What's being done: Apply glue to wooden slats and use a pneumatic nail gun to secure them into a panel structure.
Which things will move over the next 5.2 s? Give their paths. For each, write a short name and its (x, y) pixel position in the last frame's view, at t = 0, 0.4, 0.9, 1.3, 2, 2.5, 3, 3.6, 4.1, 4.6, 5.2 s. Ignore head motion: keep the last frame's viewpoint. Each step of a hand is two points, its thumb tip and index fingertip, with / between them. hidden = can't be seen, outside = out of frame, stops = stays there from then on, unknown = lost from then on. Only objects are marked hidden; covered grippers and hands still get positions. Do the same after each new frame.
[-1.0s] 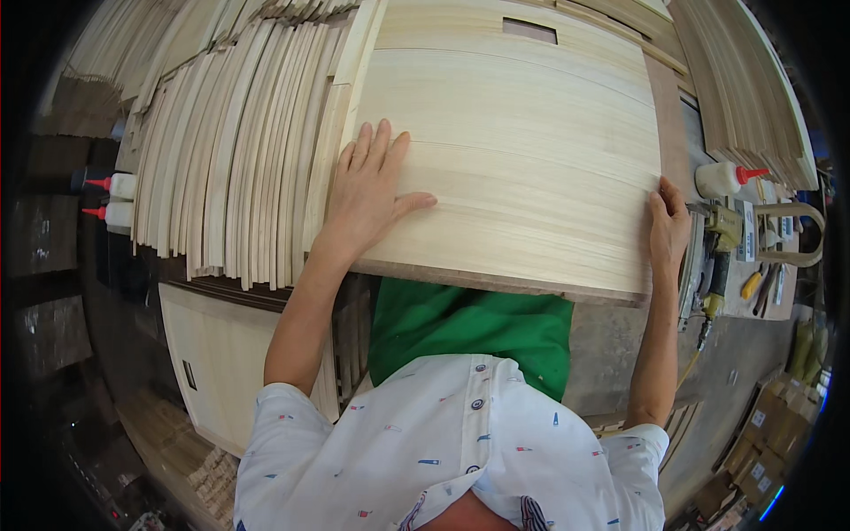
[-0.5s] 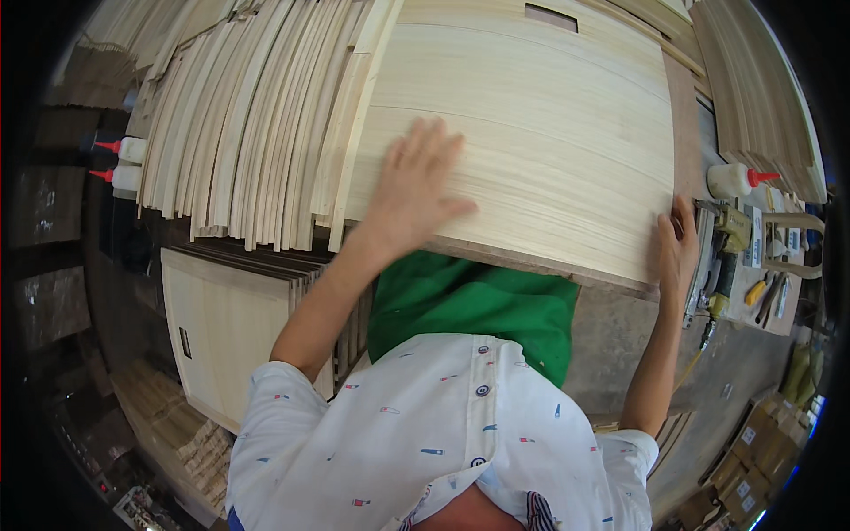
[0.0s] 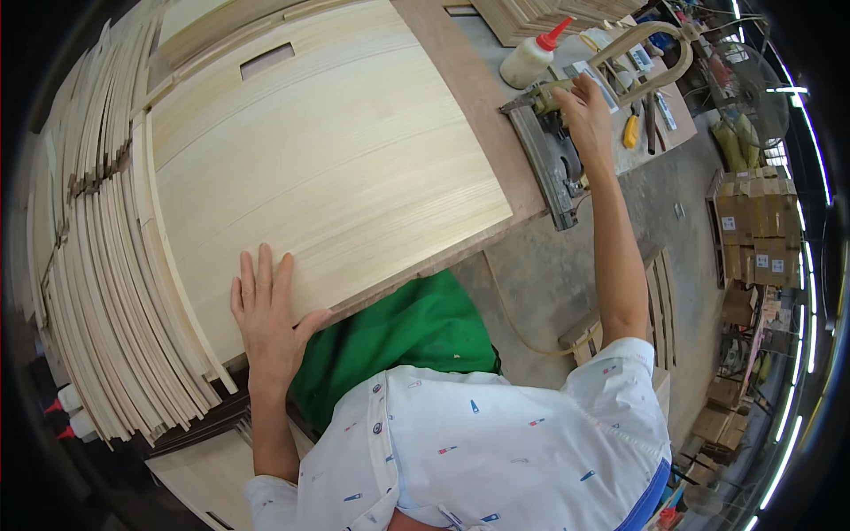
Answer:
white glue bottle with red nozzle: (527, 61) (537, 65) (302, 207) (241, 254) (208, 215) (201, 284) (207, 286) (201, 276) (179, 207) (172, 129) (163, 80)
left hand: (324, 313)/(283, 261) (337, 307)/(291, 255) (338, 230)/(287, 181) (221, 277)/(222, 237) (334, 289)/(300, 262) (329, 280)/(301, 261) (331, 280)/(300, 257) (332, 284)/(304, 262) (330, 290)/(301, 264) (331, 297)/(303, 271) (330, 302)/(307, 275)
right hand: (553, 91)/(575, 77) (533, 62)/(542, 47) (350, 215)/(275, 159) (276, 274)/(257, 179) (210, 221)/(207, 177) (204, 302)/(195, 251) (216, 304)/(201, 259) (209, 291)/(191, 248) (179, 217)/(174, 189) (164, 136)/(164, 113) (154, 90)/(153, 70)

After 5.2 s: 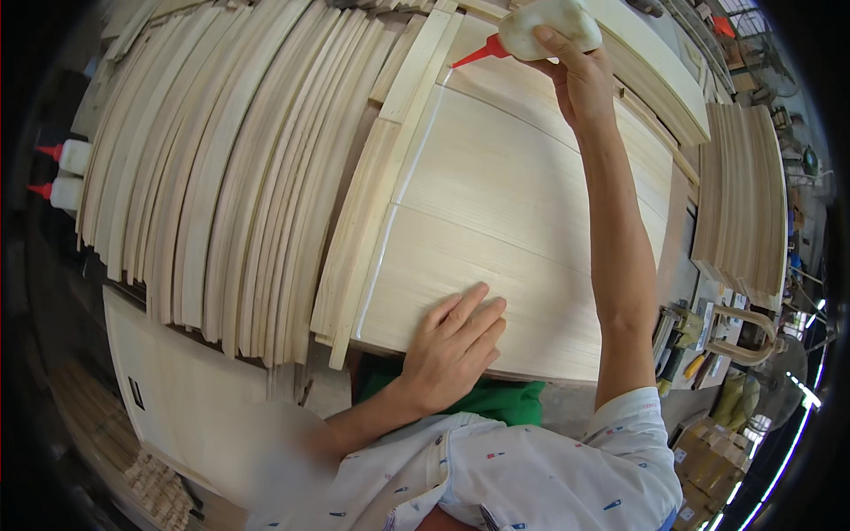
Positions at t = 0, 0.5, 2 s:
white glue bottle with red nozzle: (545, 28) (549, 2) (710, 153)
left hand: (492, 355)/(502, 326) (490, 358)/(499, 328) (456, 348)/(466, 326)
right hand: (542, 29)/(543, 4) outside (708, 147)/(719, 140)

